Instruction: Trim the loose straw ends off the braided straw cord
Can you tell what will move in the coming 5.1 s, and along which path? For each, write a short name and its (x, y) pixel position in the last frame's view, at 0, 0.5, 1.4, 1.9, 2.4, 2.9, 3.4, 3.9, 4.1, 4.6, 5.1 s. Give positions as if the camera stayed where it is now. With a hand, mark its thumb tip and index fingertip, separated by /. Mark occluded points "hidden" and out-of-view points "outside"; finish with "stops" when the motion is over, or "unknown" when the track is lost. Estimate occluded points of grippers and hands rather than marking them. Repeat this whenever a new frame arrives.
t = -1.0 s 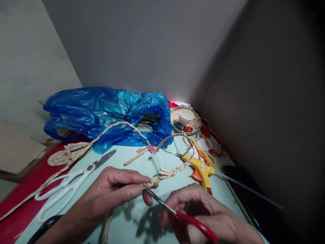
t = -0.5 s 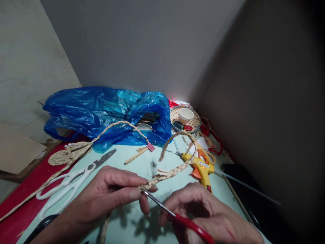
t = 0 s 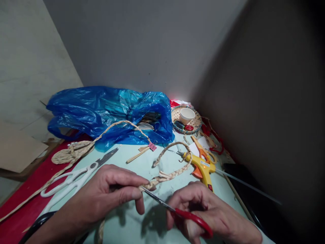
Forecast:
red-handled scissors: (177, 211) (181, 212) (182, 209) (178, 208) (177, 209) (177, 208) (175, 208) (173, 205) (172, 206) (165, 202) (191, 169)
braided straw cord: (154, 182) (158, 183) (163, 182) (161, 182) (161, 183) (159, 181) (156, 174) (156, 175) (156, 173) (155, 171) (167, 182)
left hand: (147, 189)/(151, 202) (151, 191)/(158, 202) (157, 190)/(163, 183) (153, 193)/(156, 186) (154, 194)/(156, 188) (153, 192)/(155, 185) (149, 185)/(153, 177) (149, 185)/(152, 176) (151, 183)/(153, 174) (150, 175)/(152, 168) (165, 189)/(163, 187)
right hand: (180, 236)/(168, 231) (191, 243)/(171, 228) (191, 235)/(169, 223) (185, 234)/(170, 224) (184, 240)/(170, 225) (181, 229)/(166, 224) (178, 236)/(168, 222) (176, 232)/(168, 222) (175, 233)/(166, 219) (163, 226)/(162, 212) (177, 182)/(180, 164)

